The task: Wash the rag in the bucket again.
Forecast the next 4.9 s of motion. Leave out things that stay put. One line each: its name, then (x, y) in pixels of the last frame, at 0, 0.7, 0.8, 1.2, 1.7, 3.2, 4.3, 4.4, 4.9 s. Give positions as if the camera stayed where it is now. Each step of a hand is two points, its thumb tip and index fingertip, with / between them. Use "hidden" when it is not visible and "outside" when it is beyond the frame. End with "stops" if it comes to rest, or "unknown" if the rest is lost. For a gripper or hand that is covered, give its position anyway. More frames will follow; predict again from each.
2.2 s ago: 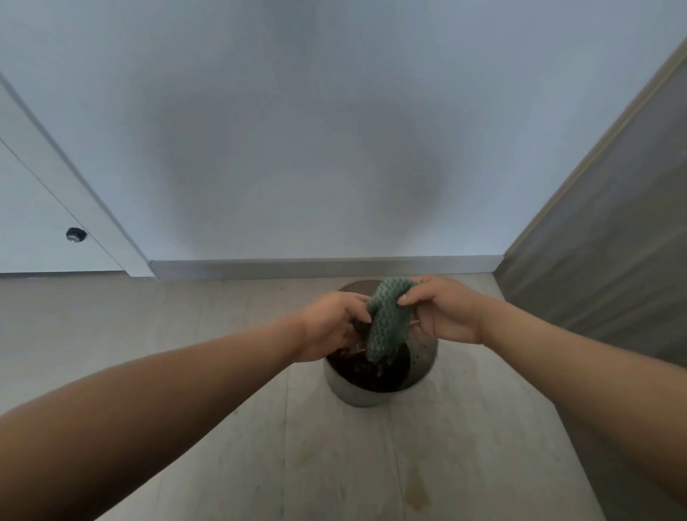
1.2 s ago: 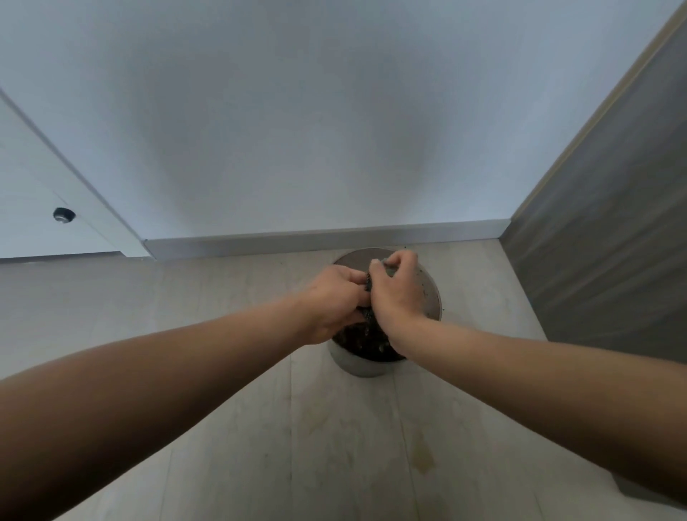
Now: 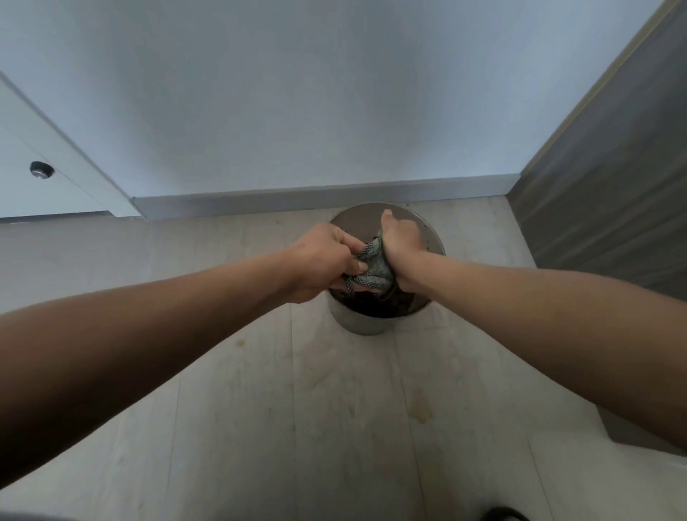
green knitted rag: (371, 271) (395, 260) (395, 256) (371, 247) (364, 240) hidden (390, 253) (430, 212) hidden
left hand: (357, 273)/(369, 268) (381, 244)/(386, 239) (380, 248)/(392, 244) (363, 236)/(384, 232) (362, 249)/(378, 241) (362, 247)/(359, 254) (398, 270)/(387, 266) (447, 215)/(431, 235) unknown
right hand: (389, 211)/(377, 236) (390, 235)/(397, 224) (395, 230)/(409, 213) (360, 216)/(380, 243) (368, 212)/(366, 254) (373, 264)/(379, 269) (382, 280)/(379, 248) (424, 269)/(407, 230) unknown

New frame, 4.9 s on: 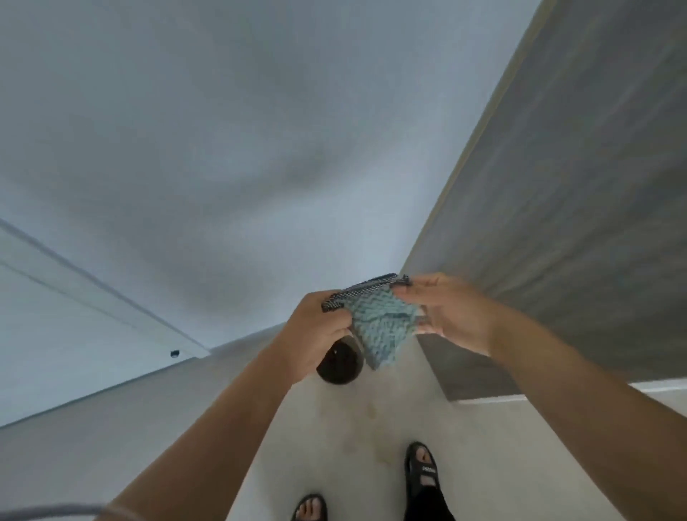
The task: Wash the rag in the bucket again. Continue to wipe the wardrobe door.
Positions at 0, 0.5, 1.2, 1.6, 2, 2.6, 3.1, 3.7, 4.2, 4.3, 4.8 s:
green knitted rag: (375, 315) outside outside outside outside outside outside outside outside outside outside
left hand: (354, 324)/(369, 314) outside outside outside outside outside outside outside outside outside outside
right hand: (388, 300)/(380, 300) outside unknown

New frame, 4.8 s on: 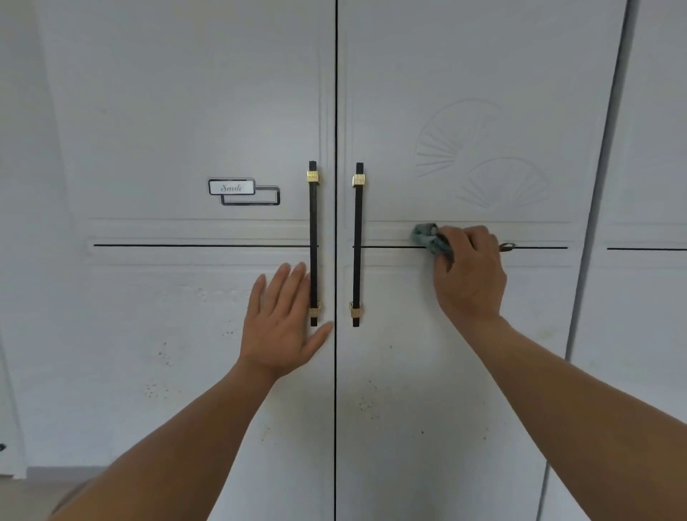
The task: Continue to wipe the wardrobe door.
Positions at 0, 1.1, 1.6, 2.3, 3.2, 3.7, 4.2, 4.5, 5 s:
green knitted rag: (433, 238) (369, 298) (397, 280) (432, 271) (472, 281) (445, 330) (557, 261) (516, 300) (518, 306)
left hand: (326, 318)/(301, 271) (326, 316)/(304, 271) (325, 316)/(304, 272) (334, 324)/(302, 275) (331, 317)/(292, 281) stops
right hand: (446, 254)/(443, 235) (380, 296)/(370, 290) (409, 286)/(402, 274) (453, 274)/(445, 256) (494, 293)/(480, 278) (459, 328)/(451, 319) (579, 286)/(567, 253) (537, 309)/(521, 294) (540, 310)/(526, 296)

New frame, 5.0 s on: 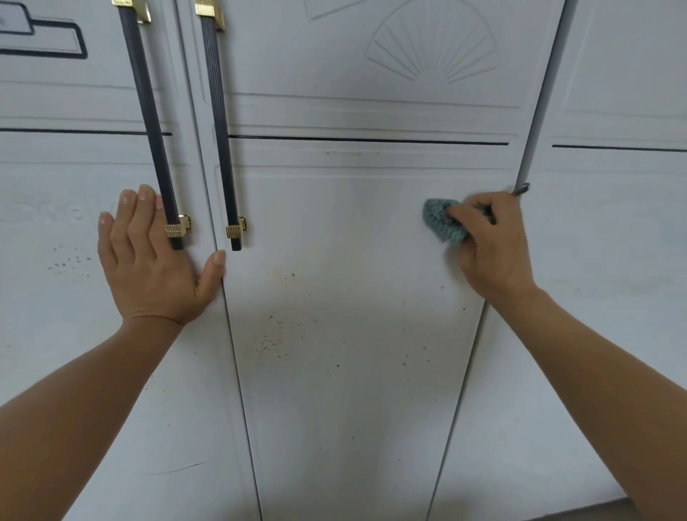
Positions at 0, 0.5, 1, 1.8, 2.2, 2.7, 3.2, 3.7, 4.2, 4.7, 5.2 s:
green knitted rag: (447, 219) (471, 223) (471, 257) (461, 249) (454, 243) (385, 280) (347, 307) (322, 310) (322, 287) (320, 258) (295, 302)
right hand: (469, 223)/(456, 207) (492, 238)/(477, 213) (482, 276)/(479, 248) (464, 271)/(466, 244) (458, 270)/(461, 239) (397, 287)/(388, 271) (368, 301)/(352, 296) (339, 300)/(330, 295) (336, 278)/(328, 272) (341, 250)/(327, 245) (307, 296)/(302, 291)

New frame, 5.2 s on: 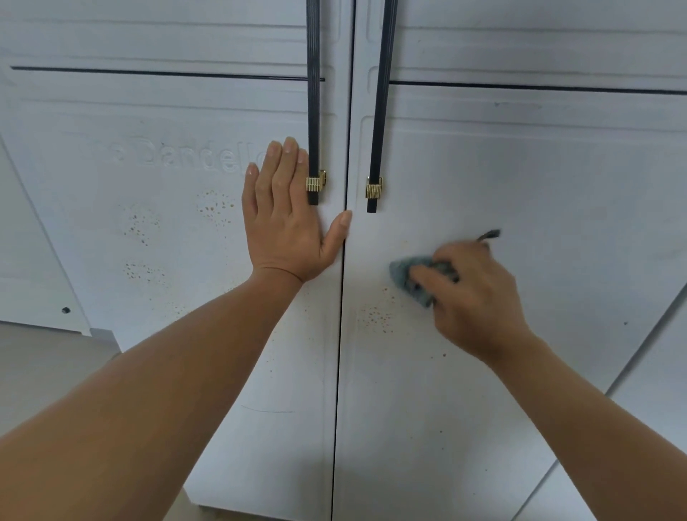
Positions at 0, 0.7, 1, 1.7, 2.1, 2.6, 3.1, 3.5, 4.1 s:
green knitted rag: (416, 278) (417, 242) (382, 256) (367, 265) (362, 288) (364, 310) (394, 302) (408, 305) (469, 298)
right hand: (432, 273)/(424, 268) (434, 231)/(427, 223) (385, 249)/(388, 236) (369, 262)/(372, 252) (364, 282)/(363, 279) (376, 295)/(369, 295) (412, 288)/(402, 284) (427, 293)/(412, 290) (496, 288)/(481, 281)

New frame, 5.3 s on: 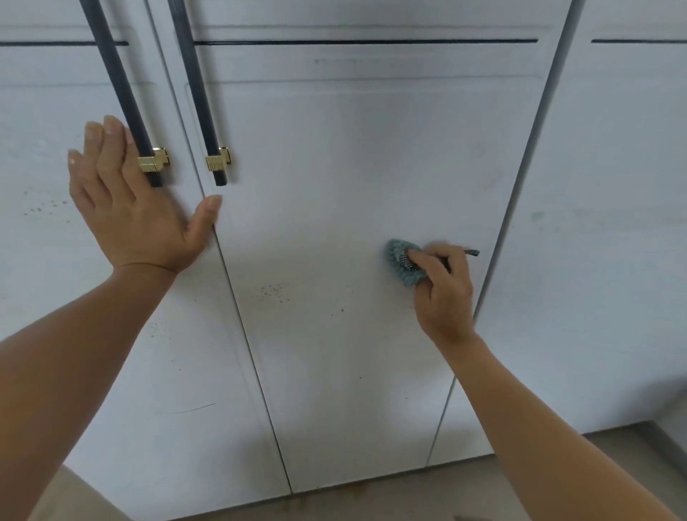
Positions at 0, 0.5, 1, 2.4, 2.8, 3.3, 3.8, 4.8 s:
green knitted rag: (408, 262) (425, 276) (422, 259) (360, 302) (337, 317) (373, 256) (342, 267) (296, 311)
left hand: (201, 184)/(104, 128) (203, 184)/(106, 129) (201, 190)/(107, 135) (200, 255)/(144, 210) (200, 256)/(143, 210) (202, 256)/(146, 211) stops
right hand: (436, 263)/(421, 249) (450, 285)/(434, 265) (440, 279)/(433, 254) (385, 304)/(364, 290) (353, 306)/(339, 303) (392, 264)/(374, 250) (364, 265)/(347, 256) (313, 296)/(302, 291)

